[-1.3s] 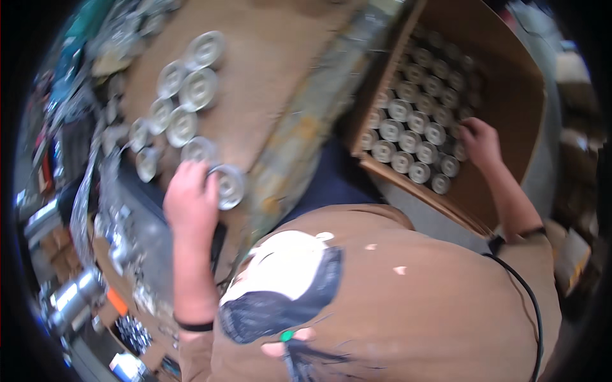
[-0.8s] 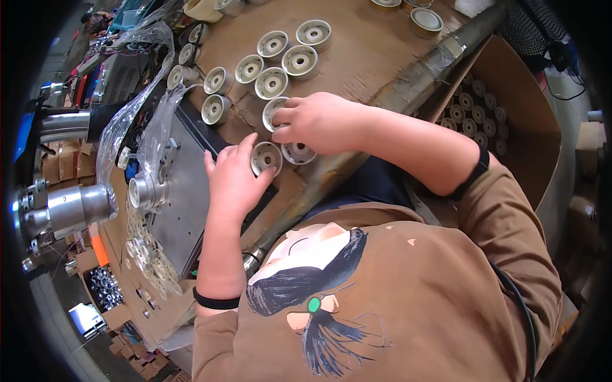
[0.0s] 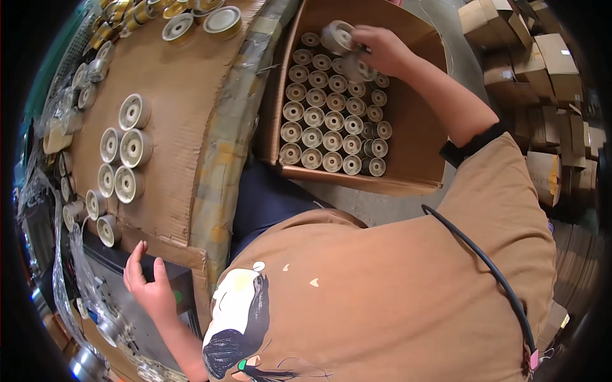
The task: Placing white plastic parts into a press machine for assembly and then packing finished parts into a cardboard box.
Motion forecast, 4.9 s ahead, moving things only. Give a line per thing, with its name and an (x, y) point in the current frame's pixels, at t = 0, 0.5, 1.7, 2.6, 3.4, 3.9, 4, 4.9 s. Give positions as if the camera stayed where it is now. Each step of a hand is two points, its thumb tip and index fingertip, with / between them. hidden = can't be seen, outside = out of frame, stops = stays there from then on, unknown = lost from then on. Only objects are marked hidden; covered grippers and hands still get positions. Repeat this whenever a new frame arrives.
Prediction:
white round plastic part: (338, 37) (370, 94) hidden hidden hidden hidden hidden hidden
white round plastic part: (127, 183) (127, 183) (130, 202) (282, 138) (379, 67) (368, 51) hidden hidden
left hand: (156, 263)/(141, 244) (156, 275)/(146, 263) (149, 208)/(124, 199) (225, 255)/(183, 211) (206, 258)/(184, 219) (234, 250)/(196, 202) (235, 241)/(200, 195) (199, 357)/(182, 363)
right hand: (361, 55)/(355, 46) (380, 104)/(373, 99) (304, 83)/(298, 82) (292, 161)/(286, 131) (375, 74)/(383, 66) (366, 59)/(374, 47) (342, 47)/(348, 28) (169, 280)/(146, 276)

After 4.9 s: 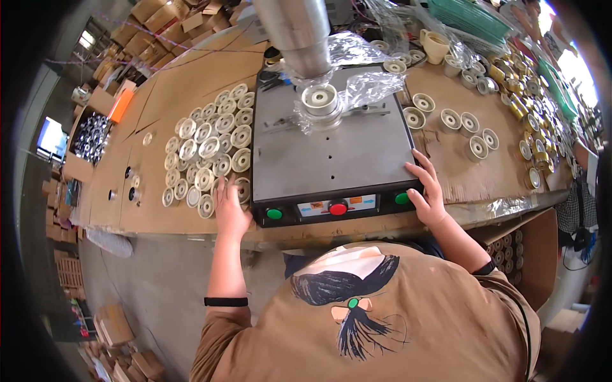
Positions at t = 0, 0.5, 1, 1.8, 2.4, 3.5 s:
white round plastic part: (319, 98) (326, 94) (460, 142) stops
white round plastic part: (242, 189) (280, 128) (322, 99) (332, 96) (339, 94) (446, 147)
white round plastic part: hidden (224, 185) (224, 185) (224, 197) (292, 118) (325, 102)
left hand: (247, 206)/(240, 184) (289, 143)/(275, 109) (309, 162)/(302, 114) (237, 206)/(224, 197) (304, 133)/(288, 102) (271, 224)/(264, 168)
right hand: (411, 188)/(410, 165) (323, 109)/(331, 82) (440, 179)/(443, 156) (405, 171)/(403, 147) (325, 106)/(344, 78) (410, 206)/(408, 172)

